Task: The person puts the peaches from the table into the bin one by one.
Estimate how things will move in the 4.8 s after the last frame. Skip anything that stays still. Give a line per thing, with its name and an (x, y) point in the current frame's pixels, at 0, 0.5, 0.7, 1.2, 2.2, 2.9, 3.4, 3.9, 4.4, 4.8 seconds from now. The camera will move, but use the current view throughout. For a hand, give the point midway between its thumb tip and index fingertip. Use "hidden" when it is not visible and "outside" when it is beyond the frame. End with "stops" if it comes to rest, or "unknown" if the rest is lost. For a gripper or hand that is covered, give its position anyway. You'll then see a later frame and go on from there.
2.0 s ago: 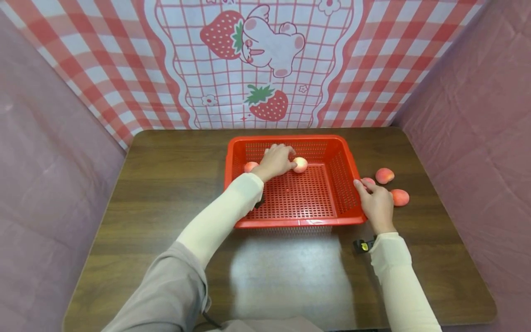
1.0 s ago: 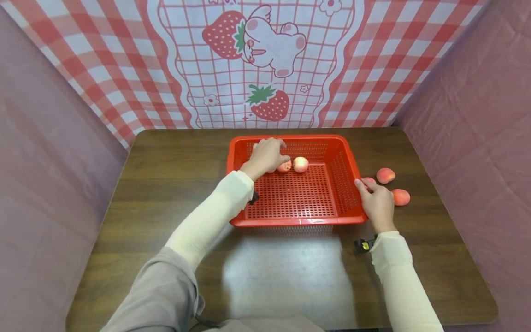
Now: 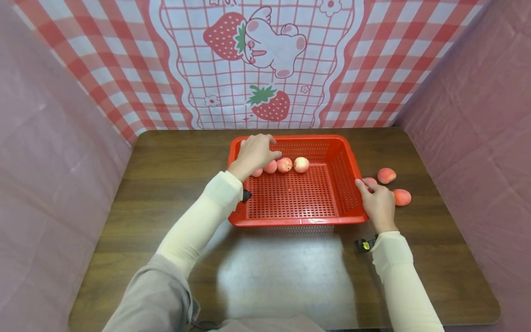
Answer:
left hand: (284, 148) (276, 143) (271, 142) (259, 140) (243, 147) (238, 157) (237, 165) stops

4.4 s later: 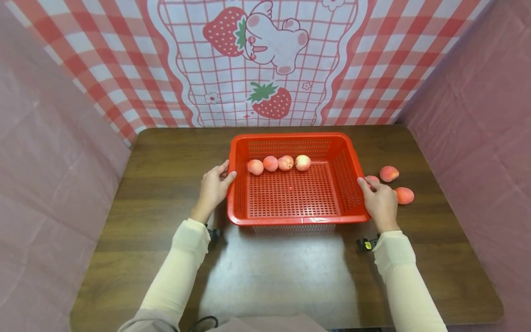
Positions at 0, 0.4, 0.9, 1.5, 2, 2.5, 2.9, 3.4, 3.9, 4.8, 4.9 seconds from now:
right hand: (367, 177) (366, 177) (365, 181) (370, 178) (379, 177) (388, 176) (395, 175) (400, 182) (405, 186) (402, 188) (401, 188)

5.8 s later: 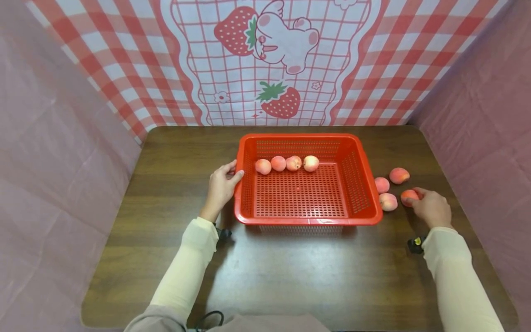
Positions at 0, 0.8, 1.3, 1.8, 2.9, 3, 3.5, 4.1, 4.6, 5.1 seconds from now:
orange-red peach: (410, 196) (410, 196) (414, 192) (414, 185) (400, 163) (399, 161) (391, 154) (373, 146) (362, 144) (355, 145)
right hand: (412, 191) (412, 192) (418, 186) (417, 181) (405, 159) (404, 157) (396, 150) (376, 145) (365, 145) (357, 145)

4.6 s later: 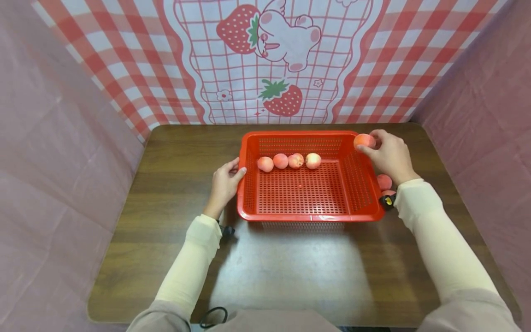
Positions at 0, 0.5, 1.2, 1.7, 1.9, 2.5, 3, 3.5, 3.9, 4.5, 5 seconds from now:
orange-red peach: (364, 142) (357, 143) (341, 149) (332, 158) (330, 161) (327, 164) stops
right hand: (367, 143) (360, 143) (344, 148) (335, 157) (333, 158) (331, 162) stops

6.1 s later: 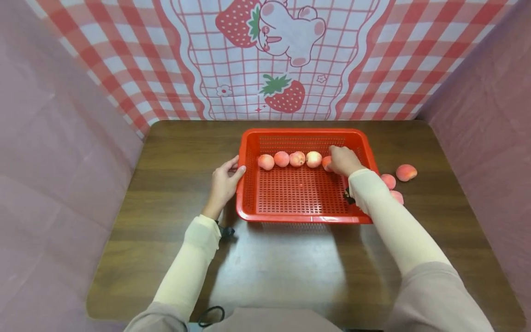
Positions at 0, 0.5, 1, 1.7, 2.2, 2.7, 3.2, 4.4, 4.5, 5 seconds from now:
right hand: (332, 157) (331, 157) (336, 147) (350, 132) (365, 128) (385, 127) (401, 132) (410, 161) (409, 163) (408, 166)

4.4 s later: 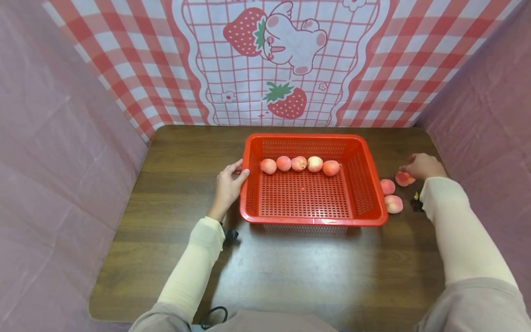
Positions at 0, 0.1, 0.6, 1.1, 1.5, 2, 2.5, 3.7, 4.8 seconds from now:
pink-red peach with a yellow patch: (405, 178) (405, 178) (403, 178) (403, 178) (403, 178) (403, 179) (406, 178) (407, 168) (414, 147)
right hand: (408, 166) (408, 167) (406, 171) (408, 174) (408, 177) (409, 178) (411, 177) (412, 166) (417, 142)

